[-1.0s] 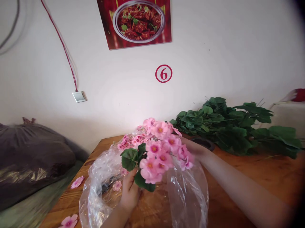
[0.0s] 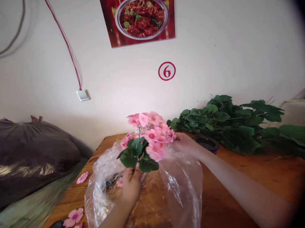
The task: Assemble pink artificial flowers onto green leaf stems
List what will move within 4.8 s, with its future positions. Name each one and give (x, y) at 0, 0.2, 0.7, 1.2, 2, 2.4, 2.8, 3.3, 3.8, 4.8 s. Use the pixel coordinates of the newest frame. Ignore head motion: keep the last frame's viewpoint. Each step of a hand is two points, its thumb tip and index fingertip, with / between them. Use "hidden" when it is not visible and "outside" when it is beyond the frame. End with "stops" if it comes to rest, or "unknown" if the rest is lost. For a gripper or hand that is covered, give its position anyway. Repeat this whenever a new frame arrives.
green leaf stem with pink flowers: (142, 147) (147, 145) (146, 148) (143, 147) (152, 146) stops
left hand: (141, 165)/(142, 167) (143, 168)/(144, 162) (145, 167)/(144, 163) (142, 165)/(143, 162) (149, 166)/(149, 165) (148, 167)/(149, 166) stops
right hand: (171, 144)/(168, 142) (182, 126)/(181, 124) (176, 138)/(174, 136) (169, 150)/(167, 150) (169, 144)/(165, 143) (169, 144)/(167, 145) (169, 144)/(168, 146) (169, 146)/(167, 146) (169, 146)/(168, 147) (168, 143)/(165, 143)

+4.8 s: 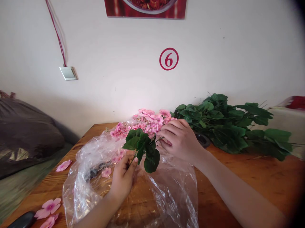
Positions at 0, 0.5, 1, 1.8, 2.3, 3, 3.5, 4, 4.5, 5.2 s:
green leaf stem with pink flowers: (144, 141) (144, 141) (146, 140) (147, 141) (147, 141) (149, 143) stops
pink flower sprig: hidden hidden hidden hidden (170, 137) (174, 137) (177, 151) (179, 154) stops
right hand: (162, 137)/(159, 137) (162, 139)/(158, 136) (162, 139)/(161, 139) (162, 137)/(164, 140) (164, 139)/(161, 139) (165, 140)/(163, 142) (164, 139)/(171, 147) (166, 140)/(175, 146) stops

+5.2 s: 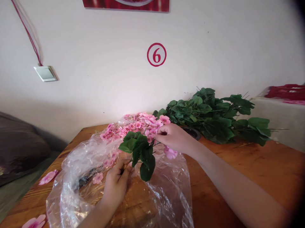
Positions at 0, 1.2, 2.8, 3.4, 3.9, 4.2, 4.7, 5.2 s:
green leaf stem with pink flowers: (141, 144) (121, 140) (114, 136) (93, 143) (100, 143) (102, 142) (107, 147) (123, 152)
left hand: (131, 164)/(133, 166) (119, 157)/(123, 162) (113, 156)/(119, 161) (107, 155)/(114, 161) (111, 156)/(116, 163) (111, 156)/(117, 165) (118, 157)/(119, 168) (130, 167)/(125, 178)
right hand: (154, 137)/(165, 143) (155, 147)/(152, 148) (150, 162)/(148, 160) (150, 162)/(147, 158) (139, 149)/(132, 139) (125, 131)/(127, 133) (137, 109)/(135, 107) (138, 105)/(139, 98)

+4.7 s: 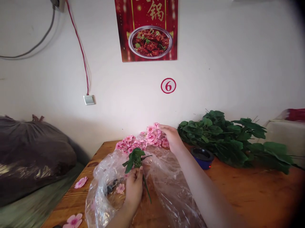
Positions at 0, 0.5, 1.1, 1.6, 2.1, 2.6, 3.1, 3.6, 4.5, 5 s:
green leaf stem with pink flowers: (134, 157) (145, 164) (148, 167) (150, 169) (146, 167) (150, 169) (148, 172) (148, 174) (147, 170) (148, 171)
pink flower sprig: (154, 132) (156, 130) (156, 132) (145, 144) (157, 130) (141, 155) (136, 159) (134, 161) (134, 154) (135, 155)
left hand: (143, 166)/(143, 177) (151, 178)/(147, 188) (151, 178)/(146, 192) (145, 171)/(146, 181) (129, 163)/(138, 163) (137, 171)/(145, 174) (141, 171)/(145, 179) (136, 164)/(140, 176) (138, 167)/(141, 171) (137, 167)/(141, 170)
right hand: (159, 128)/(157, 127) (161, 126)/(161, 120) (158, 130)/(157, 122) (146, 145)/(142, 139) (158, 126)/(160, 122) (145, 157)/(137, 154) (139, 162)/(133, 159) (137, 163)/(132, 163) (133, 159)/(130, 153) (133, 159)/(131, 155)

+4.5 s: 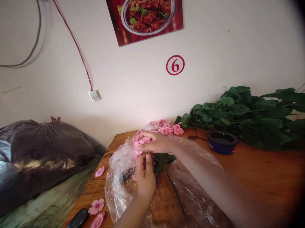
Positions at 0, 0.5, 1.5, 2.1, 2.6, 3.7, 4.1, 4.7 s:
green leaf stem with pink flowers: (158, 159) (159, 159) (159, 160) (158, 164) (158, 159) (155, 156) (159, 152) (161, 152)
pink flower sprig: (142, 143) (143, 145) (143, 147) (142, 151) (141, 154) hidden hidden hidden
pink flower sprig: hidden hidden hidden hidden hidden (165, 123) (217, 112) hidden
left hand: (148, 156)/(152, 160) (147, 156)/(153, 159) (146, 155)/(151, 159) (144, 155)/(149, 162) (151, 156)/(155, 164) (162, 164)/(162, 173) (164, 162)/(163, 170) (165, 163)/(163, 169)
right hand: (141, 148)/(138, 143) (142, 149)/(140, 145) (145, 146)/(142, 143) (139, 160)/(139, 151) (144, 146)/(142, 142) (166, 123)/(167, 127) (216, 115)/(214, 119) (210, 125)/(210, 124)

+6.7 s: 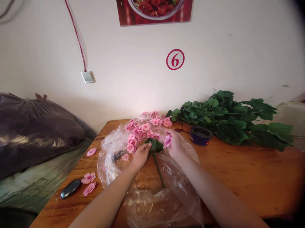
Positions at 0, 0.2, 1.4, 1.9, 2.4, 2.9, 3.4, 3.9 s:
left hand: (153, 144)/(155, 147) (154, 145)/(154, 150) (156, 154)/(158, 154) (158, 155)/(159, 155) (158, 155)/(159, 155) (158, 153)/(159, 154) (156, 151)/(156, 157) (156, 153)/(154, 158)

